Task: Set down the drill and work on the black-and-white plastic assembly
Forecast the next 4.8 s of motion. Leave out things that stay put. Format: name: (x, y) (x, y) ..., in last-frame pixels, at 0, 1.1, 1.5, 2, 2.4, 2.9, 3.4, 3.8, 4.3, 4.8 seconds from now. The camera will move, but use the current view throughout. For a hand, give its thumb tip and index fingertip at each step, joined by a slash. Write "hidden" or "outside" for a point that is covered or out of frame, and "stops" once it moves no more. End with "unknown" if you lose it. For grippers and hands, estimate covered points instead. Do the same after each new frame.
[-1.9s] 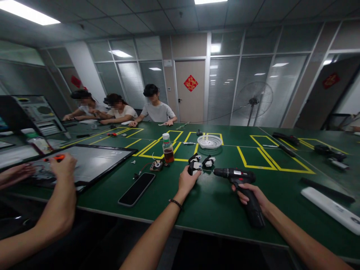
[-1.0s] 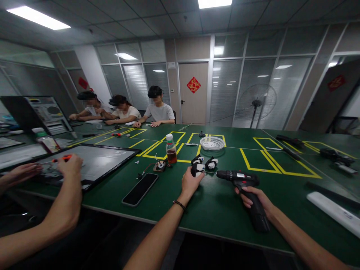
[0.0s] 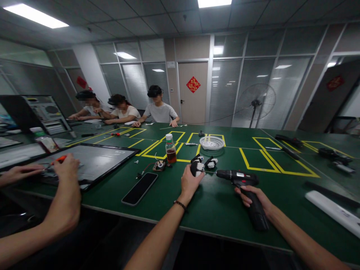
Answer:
black cordless drill: (244, 184) (244, 184) (243, 184) (244, 183) (247, 181) (259, 177) stops
black-and-white plastic assembly: (197, 168) (198, 166) (198, 166) (198, 166) (197, 165) (206, 171) (209, 177) (212, 172) (204, 168) (209, 169)
left hand: (202, 173)/(195, 167) (204, 172)/(196, 166) (204, 172)/(196, 166) (204, 172)/(196, 166) (202, 169)/(196, 167) (209, 176)/(203, 165) (211, 183)/(209, 167) (215, 180)/(212, 164) (207, 169)/(203, 165) (210, 172)/(206, 167)
right hand: (243, 187)/(239, 192) (244, 186)/(241, 192) (244, 186)/(241, 192) (245, 186)/(240, 191) (249, 183)/(241, 185) (257, 176)/(256, 178) (251, 170)/(251, 171) (216, 176)/(218, 175) (217, 184)/(215, 181) (220, 175)/(216, 170)

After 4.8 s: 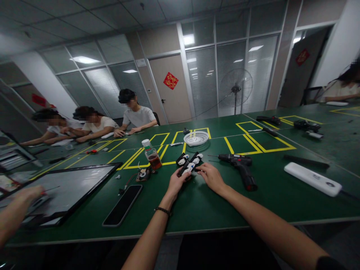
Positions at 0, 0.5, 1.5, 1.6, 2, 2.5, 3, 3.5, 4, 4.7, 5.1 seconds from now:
black-and-white plastic assembly: (188, 169) (192, 169) (188, 170) (188, 170) (188, 171) (176, 169) (176, 170) (177, 171) (179, 171) stops
left hand: (190, 172)/(187, 166) (196, 174)/(192, 165) (193, 177)/(189, 168) (193, 177)/(189, 169) (191, 175)/(188, 169) (172, 168)/(178, 167) (171, 168)/(179, 166) (174, 169)/(181, 168) (182, 172)/(181, 168) (184, 171)/(184, 168) (184, 170)/(184, 168)
right hand: (200, 172)/(195, 169) (199, 171)/(194, 169) (196, 173)/(191, 171) (196, 173)/(192, 170) (193, 175)/(196, 172) (187, 185)/(185, 185) (188, 179)/(187, 181) (182, 170)/(179, 166) (184, 171)/(185, 172) (189, 168)/(189, 168) (188, 171)/(187, 169)

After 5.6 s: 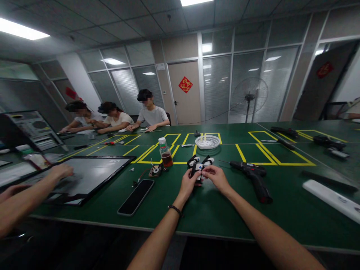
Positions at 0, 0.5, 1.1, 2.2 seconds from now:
right hand: (204, 173)/(204, 172) (204, 173)/(205, 172) (204, 175)/(205, 173) (215, 179)/(215, 181)

